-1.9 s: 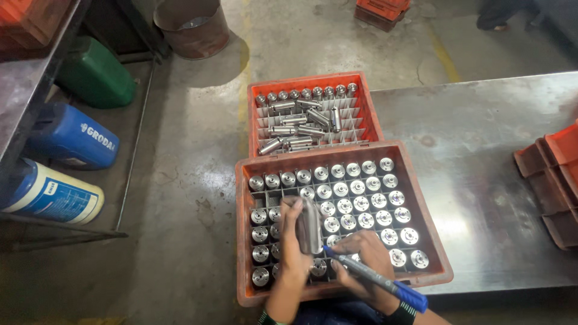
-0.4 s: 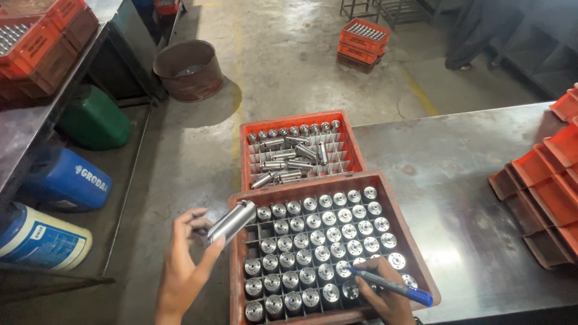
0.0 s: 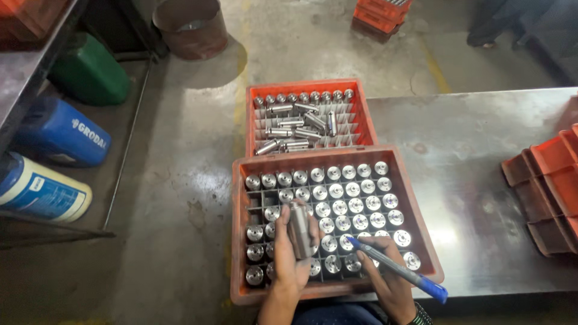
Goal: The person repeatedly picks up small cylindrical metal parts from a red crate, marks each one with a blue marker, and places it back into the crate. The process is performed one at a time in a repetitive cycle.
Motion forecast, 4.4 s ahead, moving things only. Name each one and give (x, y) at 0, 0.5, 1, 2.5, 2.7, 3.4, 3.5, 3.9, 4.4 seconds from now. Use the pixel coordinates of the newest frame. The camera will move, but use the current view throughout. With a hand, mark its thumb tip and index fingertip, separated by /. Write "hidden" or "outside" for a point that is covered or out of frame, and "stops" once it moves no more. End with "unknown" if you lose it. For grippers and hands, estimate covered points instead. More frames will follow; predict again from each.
blue marker pen: (397, 269) (384, 296) (387, 277) (402, 252) (398, 249) (377, 280) (372, 284) (361, 291) (363, 288)
cylindrical steel part: (300, 231) (311, 250) (316, 245) hidden (270, 197) stops
cylindrical steel part: (272, 213) (272, 213) (272, 213) (265, 195) (252, 208) (308, 253) stops
left hand: (282, 210)/(305, 209) (297, 222)/(320, 222) (297, 216)/(318, 217) (258, 195)/(248, 187) (234, 200)/(248, 191) (294, 231)/(306, 232) (297, 233)/(304, 233) (294, 236)/(304, 234) (288, 232)/(305, 230)
right hand: (360, 257)/(363, 243) (338, 273)/(343, 259) (343, 261)/(349, 248) (366, 246)/(369, 239) (362, 245)/(364, 237) (341, 275)/(343, 262) (337, 278)/(337, 264) (323, 276)/(325, 264) (326, 275)/(328, 264)

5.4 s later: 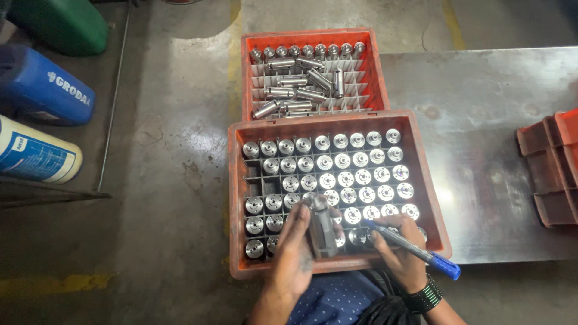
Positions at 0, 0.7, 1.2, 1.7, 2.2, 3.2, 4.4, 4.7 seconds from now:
blue marker pen: (412, 248) (413, 249) (411, 248) (411, 244) (394, 265) (379, 255) (310, 192) (356, 218)
cylindrical steel part: (322, 227) (252, 168) stops
cylindrical steel part: (290, 183) (290, 183) (279, 186) (265, 190) (318, 224) (310, 229) (265, 196) (252, 187)
left hand: (305, 210)/(323, 200) (253, 169)/(258, 158) (303, 194)/(296, 164) (252, 179)/(265, 167) (305, 203)/(319, 204) (295, 204)/(314, 209) (281, 206)/(271, 189) (275, 197)/(298, 188)
right hand: (375, 232)/(381, 221) (375, 234)/(381, 224) (376, 233)/(382, 224) (375, 230)/(380, 219) (356, 254)/(361, 240) (341, 246)/(345, 235) (292, 201)/(295, 163) (319, 214)/(341, 189)

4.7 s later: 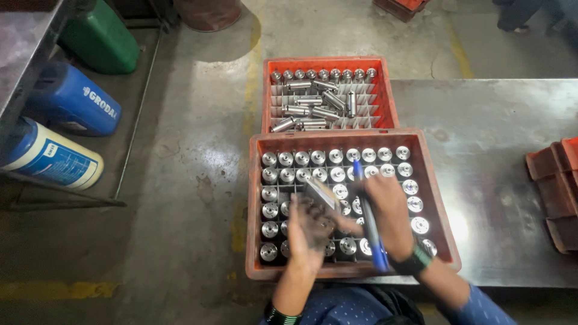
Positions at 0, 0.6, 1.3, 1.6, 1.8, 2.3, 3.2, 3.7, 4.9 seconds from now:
blue marker pen: (369, 217) (398, 263) (399, 262) (391, 255) (400, 223) (346, 194) (429, 253) (404, 268) (420, 209)
cylindrical steel part: (322, 196) (333, 222) (335, 219) (328, 212) (302, 185) (299, 187) (292, 192) stops
cylindrical steel part: (341, 189) (341, 189) (341, 189) (341, 189) (341, 189) (338, 193) (330, 211) (336, 217) (310, 191)
left hand: (293, 197)/(314, 192) (329, 201)/(333, 198) (321, 190)/(331, 193) (326, 190)/(323, 186) (309, 195)/(298, 178) (315, 203)/(304, 188) (316, 186)/(332, 184) (332, 194)/(335, 187) (313, 200)/(316, 181)
right hand: (335, 212)/(356, 190) (358, 240)/(366, 227) (360, 240)/(365, 229) (355, 236)/(361, 224) (368, 202)/(374, 190) (328, 199)/(331, 166) (382, 237)/(390, 219) (358, 234)/(365, 223) (393, 190)/(396, 176)

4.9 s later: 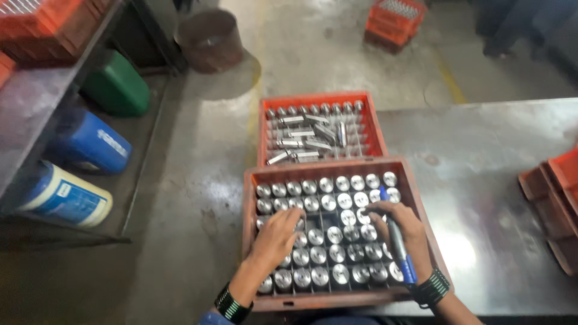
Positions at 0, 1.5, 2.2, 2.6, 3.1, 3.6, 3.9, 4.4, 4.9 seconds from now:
blue marker pen: (397, 237) (374, 275) (380, 264) (383, 258) (381, 273) (377, 270) (377, 270) (377, 269) (373, 266)
cylindrical steel part: (349, 218) (317, 256) stops
left hand: (300, 232)/(301, 212) (300, 226)/(323, 229) (303, 225)/(325, 231) (304, 227)/(323, 231) stops
right hand: (371, 219)/(373, 205) (347, 267)/(352, 232) unknown

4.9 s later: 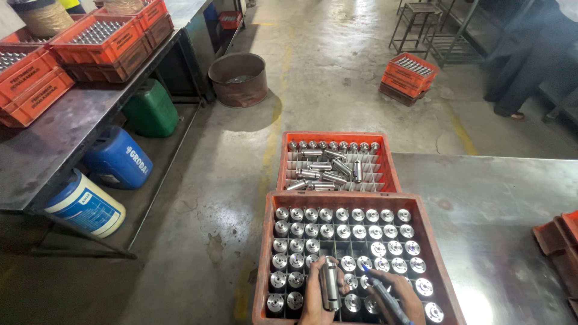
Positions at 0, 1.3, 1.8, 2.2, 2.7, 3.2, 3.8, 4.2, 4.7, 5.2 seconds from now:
blue marker pen: (387, 296) (400, 324) (406, 310) (402, 257) (399, 233) (426, 310) (418, 304) (426, 295) (465, 273) (407, 251)
cylindrical steel part: (330, 284) (333, 281) (336, 267) (333, 250) hidden hidden hidden hidden hidden (332, 246)
cylindrical steel part: (378, 248) (378, 248) (378, 248) (386, 249) (379, 234) (349, 255) (353, 261) (358, 259) (356, 240) (351, 247)
left hand: (320, 250)/(338, 257) (320, 249)/(337, 251) (336, 240)/(334, 239) (339, 257)/(340, 239) (339, 242)/(346, 237) (334, 227)/(354, 235) (346, 231)/(354, 236) (346, 228)/(358, 233) (369, 247)/(361, 231) (357, 265)/(356, 248)
right hand: (367, 286)/(372, 267) (360, 299)/(363, 287) (369, 288)/(374, 275) (384, 247)/(391, 233) (374, 243)/(387, 212) (386, 285)/(394, 265) (373, 276)/(379, 263) (383, 275)/(388, 260) (428, 249)/(433, 236) (391, 247)/(398, 223)

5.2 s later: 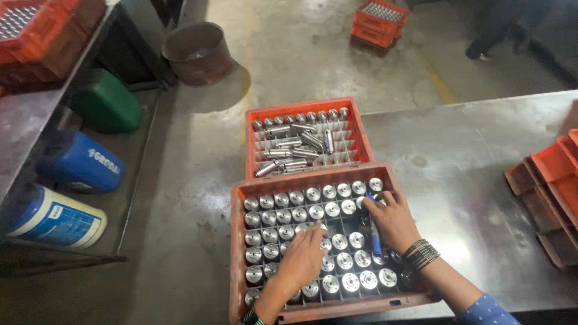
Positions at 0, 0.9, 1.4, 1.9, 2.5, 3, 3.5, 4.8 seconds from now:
blue marker pen: (374, 226) (375, 287) (389, 298) (388, 312) (425, 271) (396, 231) (400, 220) (406, 316)
cylindrical steel part: (368, 219) (313, 248) (322, 261) (322, 259) (333, 218) (345, 222) (336, 228) (336, 228)
cylindrical steel part: (385, 218) (385, 218) (385, 218) (385, 218) (385, 218) (384, 216) (383, 213) (337, 262)
left hand: (326, 248)/(323, 230) (294, 226)/(313, 226) (311, 239)/(321, 234) (306, 230)/(320, 231) (341, 225)/(329, 213) (346, 233)/(348, 218) (333, 224)/(337, 219) (326, 231)/(340, 232)
right hand: (358, 224)/(363, 198) (344, 270)/(353, 247) (344, 278)/(349, 264) (344, 282)/(349, 272) (388, 245)/(394, 229) (393, 214)/(380, 200) (374, 227)/(383, 193) (361, 282)/(368, 271)

